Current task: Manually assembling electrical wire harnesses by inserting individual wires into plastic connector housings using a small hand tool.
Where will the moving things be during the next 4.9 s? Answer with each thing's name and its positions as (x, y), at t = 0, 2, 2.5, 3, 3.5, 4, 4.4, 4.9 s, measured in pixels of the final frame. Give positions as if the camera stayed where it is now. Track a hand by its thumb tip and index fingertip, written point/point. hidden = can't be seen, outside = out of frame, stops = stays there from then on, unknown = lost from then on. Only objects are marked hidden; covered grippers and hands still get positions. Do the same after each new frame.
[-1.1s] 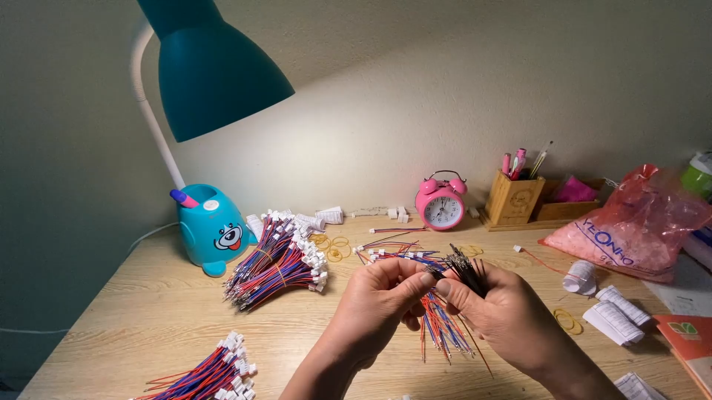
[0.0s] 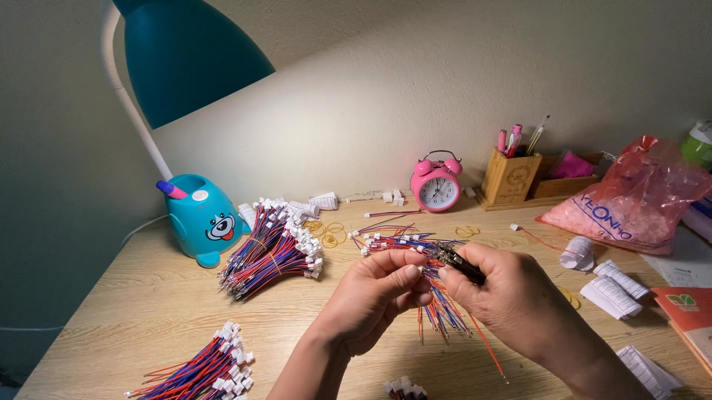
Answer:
left hand: (417, 270)/(421, 262) (419, 276)/(423, 265) (418, 275)/(424, 265) (422, 277)/(427, 266) (429, 278)/(436, 269) (431, 280)/(437, 272) (427, 278)/(433, 269) (423, 281)/(428, 268)

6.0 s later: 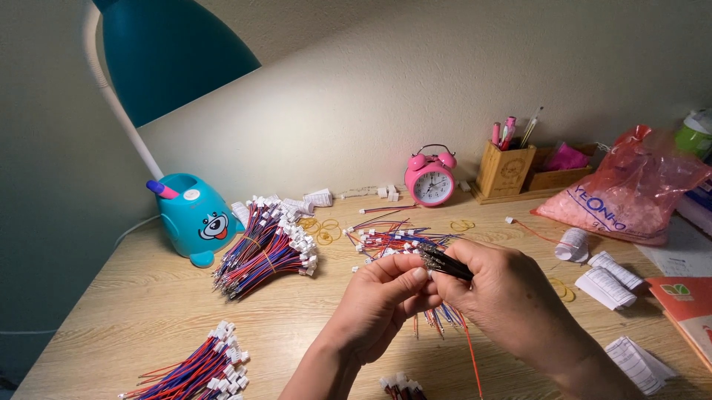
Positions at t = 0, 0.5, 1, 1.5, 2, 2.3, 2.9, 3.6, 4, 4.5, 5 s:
bundle of black wires: (448, 264) (494, 236) (534, 302) (498, 292) (476, 234) (480, 231) (456, 250) (465, 250) (459, 256) (458, 259) (445, 270)
white connector with red and blue wires: (458, 312) (430, 303) outside hidden hidden hidden hidden hidden hidden hidden hidden
white connector with red and blue wires: hidden hidden (386, 291) (383, 286) (395, 241) (394, 236) (437, 284) (447, 286) (457, 302) (455, 306) (454, 316)
left hand: (426, 275)/(429, 265) (395, 272)/(399, 263) (405, 386)/(402, 380) (356, 293)/(357, 295) (383, 211)/(389, 201) (386, 203)/(390, 197) (422, 242)/(422, 251) (410, 255)/(413, 248) (418, 260)/(420, 257) (418, 261)/(420, 260) (417, 258)/(425, 261)
right hand: (441, 278)/(459, 288) (467, 230)/(454, 244) (522, 280)/(508, 290) (479, 286)/(464, 286) (455, 226)/(438, 226) (459, 228)/(439, 231) (440, 257)/(447, 286) (443, 265)/(452, 275) (447, 270)/(469, 282) (450, 275)/(463, 279) (448, 283)/(464, 282)

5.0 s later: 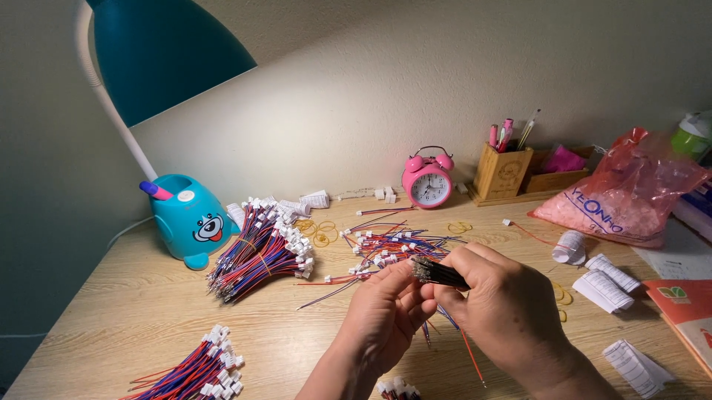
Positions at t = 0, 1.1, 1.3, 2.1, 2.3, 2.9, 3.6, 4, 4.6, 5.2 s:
bundle of black wires: (443, 273) (535, 226) (534, 265) (516, 290) (488, 270) (450, 262) (463, 263) (453, 269) (441, 286) (458, 274)
white connector with red and blue wires: (453, 320) outside outside hidden hidden hidden hidden hidden hidden hidden
white connector with red and blue wires: hidden hidden hidden (365, 280) (384, 274) (435, 292) (452, 315) (455, 317) (458, 325) (462, 327)
left hand: (415, 261)/(423, 264) (397, 351)/(393, 352) (410, 395)/(400, 399) (320, 282)/(328, 280) (345, 262)/(345, 255) (411, 259)/(413, 261) (406, 272)/(419, 267) (408, 277)/(419, 270) (409, 277)/(417, 272) (416, 283)/(423, 280)
right hand: (446, 286)/(463, 285) (512, 215)/(494, 220) (523, 252)/(509, 262) (495, 280)/(484, 293) (465, 256)/(459, 272) (431, 270)/(424, 266) (440, 278)/(443, 283) (438, 281)/(459, 294) (426, 296)/(450, 290) (432, 290)/(448, 305)

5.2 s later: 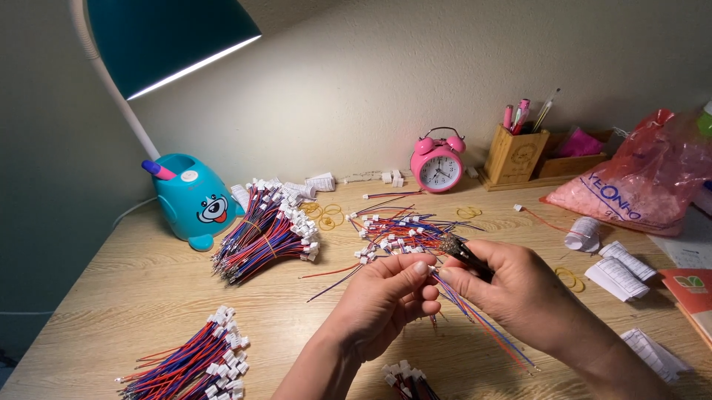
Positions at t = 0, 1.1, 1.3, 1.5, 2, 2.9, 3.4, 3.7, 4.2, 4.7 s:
bundle of black wires: (469, 258) (539, 264) (536, 288) (546, 287) (528, 309) (460, 250) (477, 247) (471, 253) (465, 262) (479, 255)
white connector with red and blue wires: (473, 311) outside hidden hidden hidden hidden hidden hidden hidden hidden
white connector with red and blue wires: hidden hidden hidden (391, 276) (392, 271) (441, 284) (465, 299) (477, 284) (484, 282) (480, 310)
left hand: (426, 266)/(433, 264) (422, 389)/(421, 390) (410, 347)/(408, 349) (365, 273)/(365, 265) (361, 264)/(364, 267) (425, 244)/(426, 251) (421, 253)/(429, 247) (423, 256)/(427, 249) (422, 259)/(425, 253) (431, 274)/(430, 267)
right hand: (442, 273)/(458, 289) (524, 253)/(512, 257) (511, 274)/(505, 299) (519, 278)/(510, 281) (504, 298)/(500, 295) (434, 251)/(445, 274) (453, 256)/(463, 269) (446, 263)/(460, 276) (448, 273)/(467, 278) (458, 279)/(470, 291)

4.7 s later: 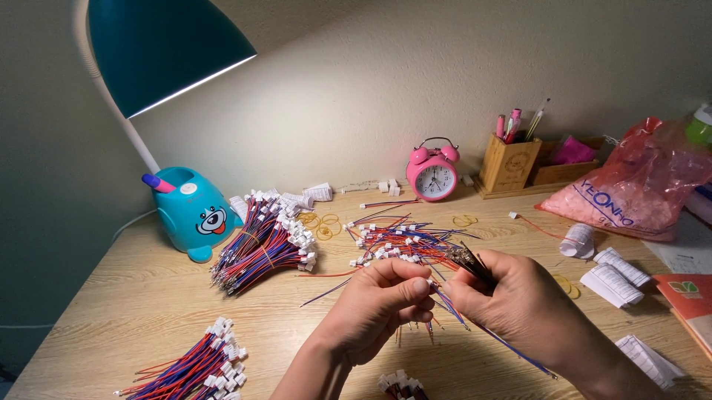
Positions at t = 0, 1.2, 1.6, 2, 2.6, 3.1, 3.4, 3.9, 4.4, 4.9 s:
bundle of black wires: (473, 264) (461, 279) (525, 248) (527, 287) (526, 287) (503, 254) (469, 232) (464, 246) (466, 249) (494, 242)
white connector with red and blue wires: (474, 319) (462, 315) (429, 316) outside hidden hidden hidden hidden hidden hidden
white connector with red and blue wires: hidden hidden hidden hidden (385, 276) (368, 259) (417, 269) (424, 280) stops
left hand: (426, 283)/(426, 276) (429, 284)/(428, 277) (390, 270)/(395, 265) (431, 389)/(422, 389) (362, 267)/(369, 266) (367, 232)/(385, 214) (413, 231)/(414, 219) (419, 240)/(415, 244) (419, 242)/(414, 253) (407, 243)/(410, 235)
right hand: (452, 288)/(465, 300) (445, 290)/(467, 301) (501, 225)/(484, 239) (506, 272)/(493, 288) (501, 279)/(492, 311) (475, 246)/(476, 272) (434, 235)/(445, 267) (428, 249)/(440, 273) (431, 250)/(445, 274) (452, 244)/(451, 253)

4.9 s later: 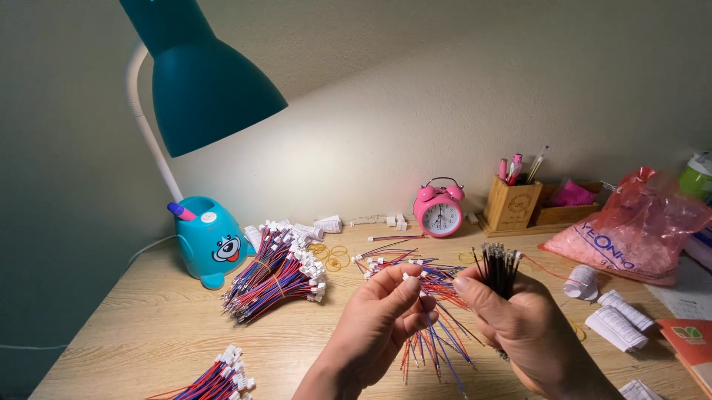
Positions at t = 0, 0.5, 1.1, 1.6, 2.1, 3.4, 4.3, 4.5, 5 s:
bundle of black wires: (498, 283) (474, 287) (472, 291) (466, 300) (459, 307) (551, 266) (496, 272) (488, 278) (490, 287)
white connector with red and blue wires: (434, 322) (446, 314) (461, 340) (461, 345) (460, 355) hidden hidden hidden hidden
white connector with red and blue wires: hidden hidden hidden hidden hidden (379, 299) (433, 294) (435, 299) (457, 308)
left hand: (417, 280)/(419, 273) (415, 284)/(423, 283) (415, 285)/(425, 299) (417, 284)/(426, 296) (425, 288)/(436, 294) (355, 299)/(357, 298) (418, 251)/(424, 238) (418, 256)/(415, 239) (422, 273)/(426, 263)
right hand: (459, 283)/(458, 292) (449, 296)/(457, 309) (455, 302)/(473, 317) (462, 312)/(466, 310) (452, 318)/(458, 313) (529, 239)/(531, 267) (471, 268)/(479, 296) (464, 284)/(476, 307) (469, 291)/(489, 306)

